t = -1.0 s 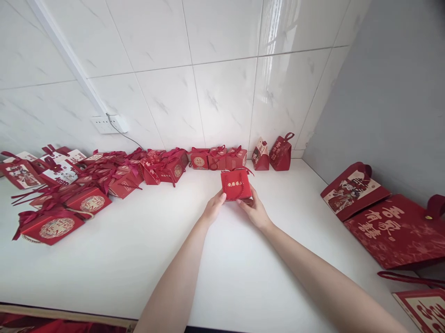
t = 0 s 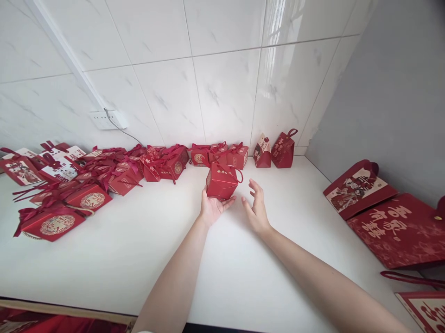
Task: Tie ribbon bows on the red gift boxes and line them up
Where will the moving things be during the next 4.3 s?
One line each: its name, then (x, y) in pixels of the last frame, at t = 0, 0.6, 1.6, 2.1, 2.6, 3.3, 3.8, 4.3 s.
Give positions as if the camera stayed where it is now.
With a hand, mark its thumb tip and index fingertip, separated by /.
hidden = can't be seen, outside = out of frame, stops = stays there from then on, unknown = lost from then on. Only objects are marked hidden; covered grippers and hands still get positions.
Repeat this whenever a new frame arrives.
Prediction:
red gift box with gold emblem and ribbon bow: (222, 181) (237, 190) (231, 212) (18, 288) outside outside outside outside
left hand: (210, 185)/(227, 184) (234, 210)/(226, 181) (237, 204)/(235, 185) outside outside outside/(84, 330) outside/(89, 328) outside/(98, 329)
right hand: (244, 198)/(251, 180) (262, 189)/(247, 184) (258, 189)/(254, 191) (257, 195)/(257, 193) (253, 200)/(255, 194) stops

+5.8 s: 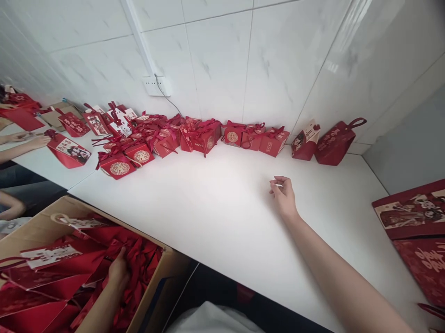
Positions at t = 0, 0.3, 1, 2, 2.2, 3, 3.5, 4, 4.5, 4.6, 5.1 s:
red gift box with gold emblem and ribbon bow: (204, 137) (204, 137) (202, 136) (258, 195) (259, 186) stops
right hand: (272, 184)/(275, 179) (272, 183)/(274, 178) (271, 181)/(272, 177) (278, 177)/(279, 173) (278, 178)/(283, 174) (263, 168)/(258, 163) (265, 176)/(263, 175) (267, 172)/(262, 177) (265, 193)/(261, 201) (264, 199)/(260, 207) (263, 203)/(254, 205)

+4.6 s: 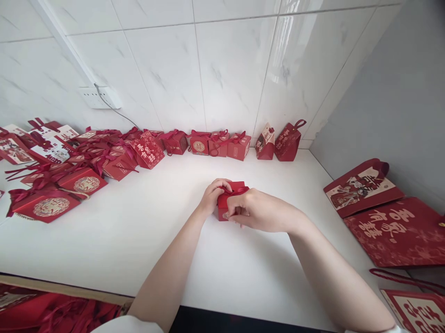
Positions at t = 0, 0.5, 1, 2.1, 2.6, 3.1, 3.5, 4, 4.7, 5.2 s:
red gift box with gold emblem and ribbon bow: (232, 201) (232, 201) (232, 207) (231, 210) (232, 201) (229, 202) (231, 202) stops
left hand: (224, 189)/(230, 193) (235, 197)/(233, 187) (233, 201)/(233, 177) (226, 191)/(225, 193) (226, 186)/(225, 186) (221, 190)/(225, 188) (225, 189)/(228, 187) (229, 199)/(233, 194) (229, 197)/(233, 196) (237, 199)/(234, 197)
right hand: (237, 216)/(234, 225) (237, 220)/(229, 224) (249, 203)/(244, 204) (248, 199)/(250, 206) (248, 184)/(242, 190) (237, 196)/(222, 195) (236, 193)/(230, 197) (253, 187)/(251, 190) unknown

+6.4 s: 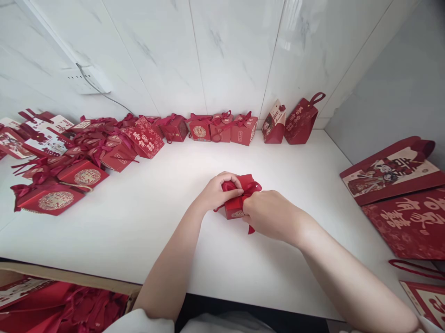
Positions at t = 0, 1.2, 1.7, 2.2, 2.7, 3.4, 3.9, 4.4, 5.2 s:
left hand: (243, 191)/(240, 191) (245, 192)/(240, 188) (243, 192)/(239, 184) (229, 178)/(223, 183) (230, 178)/(228, 184) (225, 175)/(224, 182) (222, 175)/(221, 182) (226, 177)/(223, 184) (234, 181)/(228, 174)
right hand: (252, 214)/(256, 223) (257, 206)/(261, 217) (257, 189)/(258, 192) (258, 187)/(257, 185) (254, 186)/(260, 191) (250, 183)/(266, 187) (249, 181)/(265, 186) (241, 182)/(239, 174) (242, 191)/(241, 198)

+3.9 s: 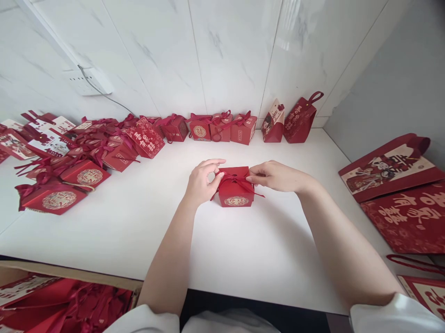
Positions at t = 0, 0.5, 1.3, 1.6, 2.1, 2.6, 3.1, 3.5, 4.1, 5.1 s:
red gift box with gold emblem and ribbon bow: (236, 188) (235, 189) (233, 189) (230, 187) (226, 175) (231, 167) (236, 161) (240, 160) (240, 159) (249, 169)
left hand: (222, 173)/(221, 180) (226, 175)/(223, 182) (233, 179)/(228, 172) (233, 178)/(227, 173) (224, 170)/(216, 160) unknown
right hand: (248, 179)/(264, 183) (241, 179)/(239, 172) (242, 188)/(240, 195) (237, 194)/(239, 201) (242, 185)/(238, 186) (240, 186)/(237, 176) (249, 165)/(247, 175) (251, 161)/(249, 170) (253, 162)/(244, 169) (260, 177)/(259, 183)

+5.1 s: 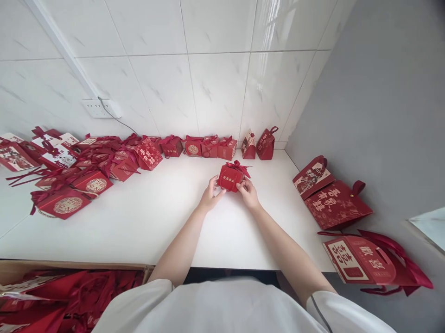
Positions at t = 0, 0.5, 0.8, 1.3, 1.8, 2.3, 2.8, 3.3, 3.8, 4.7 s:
red gift box with gold emblem and ribbon bow: (232, 178) (227, 180) (225, 182) (227, 184) (225, 173) (224, 171) (225, 168) (216, 163) (219, 164) (221, 163)
right hand: (238, 183)/(239, 188) (233, 194)/(234, 195) (236, 197)/(236, 198) (233, 199)/(248, 178) (230, 170)/(229, 164) (233, 170)/(229, 165) (230, 170)/(241, 161) (230, 171)/(230, 163) (231, 169)/(231, 162) (223, 176)/(227, 163)

